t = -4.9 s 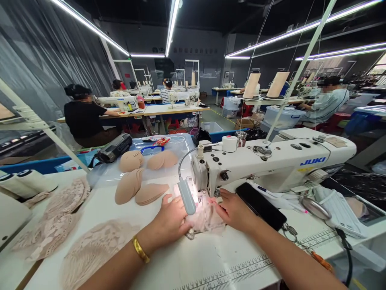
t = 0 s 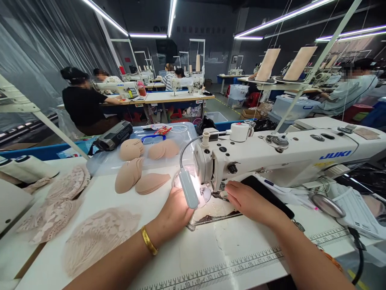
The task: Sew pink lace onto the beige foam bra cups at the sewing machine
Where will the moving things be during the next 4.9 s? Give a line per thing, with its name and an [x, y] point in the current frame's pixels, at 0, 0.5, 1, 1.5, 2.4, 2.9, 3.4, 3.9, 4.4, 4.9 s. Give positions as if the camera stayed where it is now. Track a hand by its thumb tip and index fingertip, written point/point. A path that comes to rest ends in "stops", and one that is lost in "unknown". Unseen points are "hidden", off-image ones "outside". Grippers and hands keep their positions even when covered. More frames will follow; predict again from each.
foam bra cup covered with pink lace: [185, 189] [185, 189] [185, 188] [186, 190] [183, 187] [184, 185] [182, 182] [179, 177] [190, 215] [177, 206]
left hand: [196, 201]/[196, 209] [197, 201]/[199, 207] [197, 201]/[200, 208] [200, 200]/[200, 209] [204, 259]/[192, 266] [196, 207]/[196, 219] [202, 202]/[205, 206] [187, 193]/[189, 201] [190, 208]/[192, 216] [166, 190]/[171, 192]
right hand: [229, 193]/[232, 202] [208, 207]/[215, 210] [206, 207]/[214, 211] [209, 206]/[216, 209] [215, 206]/[223, 208] [213, 209]/[212, 212] [212, 205]/[208, 205] [213, 200]/[213, 203] [214, 203]/[216, 210] [213, 206]/[210, 210]

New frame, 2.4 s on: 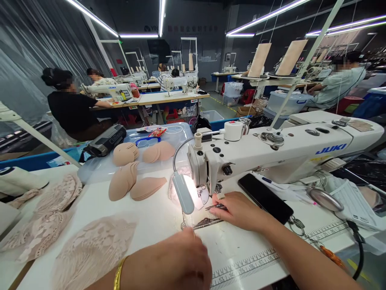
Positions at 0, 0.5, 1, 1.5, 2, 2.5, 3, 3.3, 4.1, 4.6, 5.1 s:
foam bra cup covered with pink lace: [180, 190] [180, 189] [178, 185] [176, 180] [188, 219] [175, 204] [163, 190] stops
pink lace piece: [92, 250] [92, 250] [92, 250] [92, 250] [92, 250] [92, 250] [104, 256] [148, 279] [174, 284] [167, 266] [170, 254]
left hand: [202, 267]/[190, 277] [193, 211]/[193, 224] [198, 206]/[202, 209] [183, 197]/[186, 205] [187, 212]/[190, 220] [161, 195]/[166, 197] [96, 289]/outside outside outside [134, 214]/[132, 209] [103, 184]/[109, 182]
right hand: [213, 208]/[221, 210] [211, 212]/[210, 215] [210, 208]/[207, 207] [211, 202]/[211, 204] [212, 205]/[215, 212] [211, 208]/[209, 212] [203, 228]/[203, 233] outside/[136, 267] [167, 268]/[174, 267] [176, 235]/[183, 242] [181, 220]/[184, 226]

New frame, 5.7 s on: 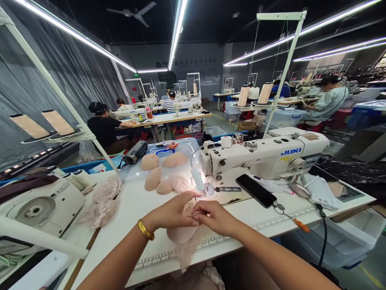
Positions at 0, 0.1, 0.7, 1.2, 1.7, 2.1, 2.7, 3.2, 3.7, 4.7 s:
pink lace piece: [189, 234] [189, 232] [187, 206] [183, 207] [184, 207] [187, 207] [187, 202] [191, 202] [185, 218] [192, 226]
beige foam bra cup: [180, 229] [181, 230] [187, 209] [189, 209] [189, 209] [192, 207] [193, 201] [195, 200] [191, 220] [201, 227]
left hand: [196, 223]/[200, 202] [197, 228]/[200, 206] [191, 215]/[195, 218] [200, 201]/[199, 209] [202, 199]/[204, 203] [204, 197]/[207, 199] [204, 192]/[208, 194] [197, 191]/[200, 195] [188, 227]/[195, 222] [190, 212]/[191, 208]
right hand: [195, 216]/[195, 218] [197, 216]/[196, 219] [207, 205]/[202, 210] [216, 199]/[211, 203] [217, 198]/[211, 201] [216, 196]/[211, 199] [215, 193]/[211, 196] [213, 194]/[209, 196] [199, 223]/[199, 208] [210, 222]/[211, 206]

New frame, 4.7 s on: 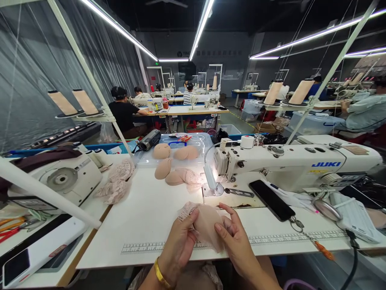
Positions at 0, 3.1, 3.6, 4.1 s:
pink lace piece: [197, 221] [216, 203] [218, 201] [219, 195]
beige foam bra cup: [207, 224] [215, 200] [217, 197] [218, 193]
right hand: [218, 222]/[219, 205] [228, 201]/[219, 203] [233, 203]/[229, 206] [232, 190]/[229, 194]

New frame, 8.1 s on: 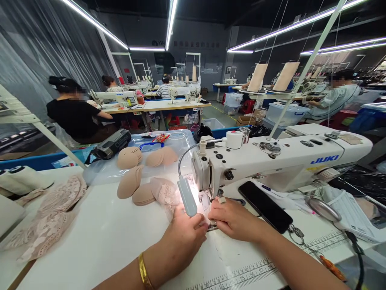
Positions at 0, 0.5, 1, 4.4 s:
foam bra cup covered with pink lace: [163, 191] [163, 191] [164, 188] [14, 207]
pink lace piece: [194, 208] [190, 199] [178, 205] [42, 213]
beige foam bra cup: [194, 208] [190, 199] [178, 205] [42, 213]
left hand: [198, 227]/[205, 230] [199, 211]/[199, 220] [167, 189]/[175, 190] [50, 217]/[37, 217]
right hand: [220, 217]/[218, 226] [218, 211]/[215, 217] [217, 211]/[211, 214] unknown

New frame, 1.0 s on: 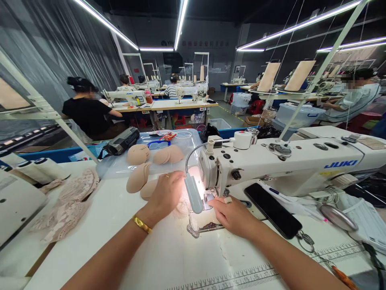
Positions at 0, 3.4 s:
foam bra cup covered with pink lace: [171, 184] [45, 191]
pink lace piece: [183, 201] [61, 200]
beige foam bra cup: [183, 201] [61, 200]
left hand: [174, 185]/[181, 187] [68, 205]/[57, 203]

